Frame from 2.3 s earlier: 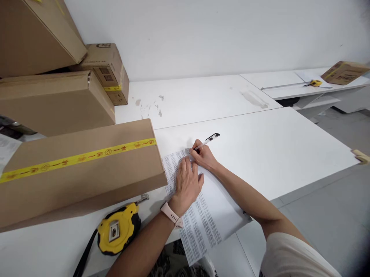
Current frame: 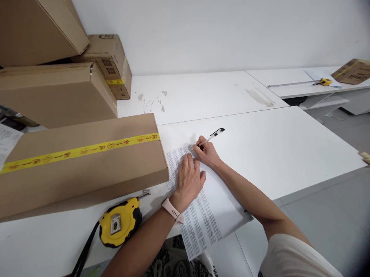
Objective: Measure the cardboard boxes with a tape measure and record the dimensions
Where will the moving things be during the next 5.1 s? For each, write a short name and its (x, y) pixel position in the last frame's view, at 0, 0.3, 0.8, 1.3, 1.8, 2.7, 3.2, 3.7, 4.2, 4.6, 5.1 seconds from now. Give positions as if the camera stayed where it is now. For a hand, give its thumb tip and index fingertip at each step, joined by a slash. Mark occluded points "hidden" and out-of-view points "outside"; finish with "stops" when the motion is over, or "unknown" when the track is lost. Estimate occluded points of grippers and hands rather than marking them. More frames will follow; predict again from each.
black and white pen: (210, 138) (210, 138) (209, 138) (210, 138) (210, 137) (209, 137) (209, 136) (209, 136) (206, 168) (204, 200) (204, 200)
right hand: (193, 147)/(198, 148) (193, 147)/(197, 148) (193, 147)/(198, 148) (194, 146)/(198, 148) (194, 146)/(198, 148) (194, 146)/(198, 147) (195, 146)/(199, 147) (195, 146)/(199, 147) (197, 141)/(192, 139) (197, 147)/(188, 137) (191, 183)/(186, 175)

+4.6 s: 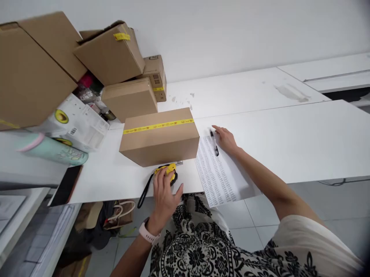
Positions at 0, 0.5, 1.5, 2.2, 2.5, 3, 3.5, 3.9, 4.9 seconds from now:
yellow and black tape measure: (167, 174) (165, 178) (116, 151) (93, 159) (154, 151) (180, 144) (182, 145) (182, 145) (84, 166)
cardboard box with yellow tape: (160, 136) (160, 136) (160, 134) (165, 163) stops
left hand: (180, 183)/(176, 173) (168, 187)/(158, 171) (103, 160)/(114, 146) (72, 167)/(88, 152) (149, 150)/(153, 146) (194, 141)/(182, 147) (195, 141)/(184, 150) (188, 155)/(175, 142) (76, 166)/(83, 157)
right hand: (220, 135)/(212, 127) (214, 155)/(210, 151) (191, 157)/(194, 141) (203, 160)/(206, 143) (202, 162)/(208, 144) (216, 150)/(208, 140) (203, 140)/(193, 135) (202, 139)/(191, 137) (193, 146)/(188, 142)

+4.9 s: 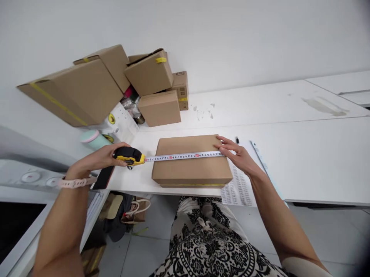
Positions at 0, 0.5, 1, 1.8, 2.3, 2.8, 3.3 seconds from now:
yellow and black tape measure: (129, 156) (130, 154) (130, 153) (162, 227) (189, 242) (205, 259) (189, 255)
left hand: (131, 154)/(132, 149) (130, 162)/(134, 151) (131, 161)/(134, 152) (153, 229)/(157, 199) (161, 219)/(174, 221) unknown
right hand: (220, 148)/(215, 145) (218, 150)/(213, 147) (218, 149)/(213, 146) (225, 108)/(219, 115) (223, 109)/(219, 116) (209, 116)/(206, 123) (191, 129)/(191, 133)

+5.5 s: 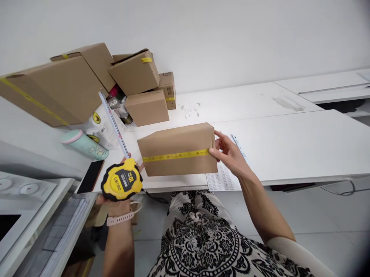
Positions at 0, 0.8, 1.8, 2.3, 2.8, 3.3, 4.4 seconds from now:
black and white pen: (227, 140) (227, 140) (227, 140) (227, 140) (227, 140) (227, 140) (247, 129)
yellow and black tape measure: (122, 182) (177, 185) (182, 189) (183, 190) (182, 190) (194, 181) (189, 155)
cardboard box with yellow tape: (178, 151) (188, 117) stops
left hand: (104, 190)/(122, 164) (162, 182)/(175, 169) (172, 188)/(179, 169) (172, 187)/(179, 168) (176, 194)/(181, 165) (196, 193)/(181, 151) (189, 161)/(192, 148)
right hand: (210, 149)/(211, 131) (191, 107)/(185, 108) (177, 112)/(174, 115) (178, 112)/(174, 115) (180, 106)/(177, 109) (198, 156)/(194, 161) (239, 123)/(238, 129)

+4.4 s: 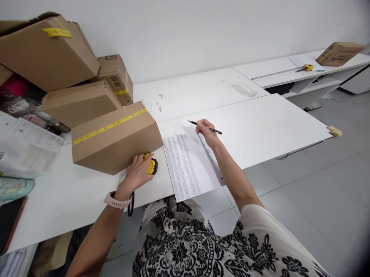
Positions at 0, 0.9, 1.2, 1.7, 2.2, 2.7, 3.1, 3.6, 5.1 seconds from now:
left hand: (150, 173)/(152, 155) (195, 150)/(191, 143) stops
right hand: (197, 121)/(199, 127) (190, 131)/(194, 133) stops

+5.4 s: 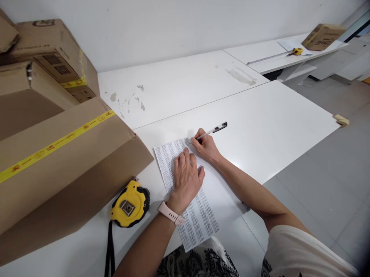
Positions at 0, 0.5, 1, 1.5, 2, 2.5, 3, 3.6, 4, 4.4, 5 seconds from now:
black and white pen: (212, 131) (211, 131) (210, 130) (211, 130) (210, 130) (210, 130) (211, 140) (199, 201) (199, 201) (199, 201) hidden
yellow and black tape measure: (130, 205) (130, 205) (130, 205) (130, 205) (130, 205) (130, 205) (130, 205) (130, 205) (131, 205) outside hidden
cardboard box with yellow tape: (66, 172) (66, 172) (66, 172) (66, 172) (66, 172) (66, 172) (66, 172) (66, 172) (66, 172) (66, 172) (65, 203)
left hand: (200, 165)/(193, 154) (201, 165)/(193, 154) (201, 165)/(193, 154) (201, 165)/(193, 154) (201, 165)/(192, 154) (201, 165)/(193, 154) (201, 165)/(193, 155) (168, 205)/(161, 196) (144, 213)/(116, 199) outside unknown
right hand: (191, 140)/(197, 142) (191, 140)/(197, 141) (191, 140)/(197, 142) (192, 140)/(197, 142) (192, 140)/(197, 142) (193, 140)/(198, 141) (194, 135)/(193, 135) (197, 140)/(185, 131) (192, 140)/(182, 131) (168, 159)/(154, 143) (136, 188)/(122, 159)

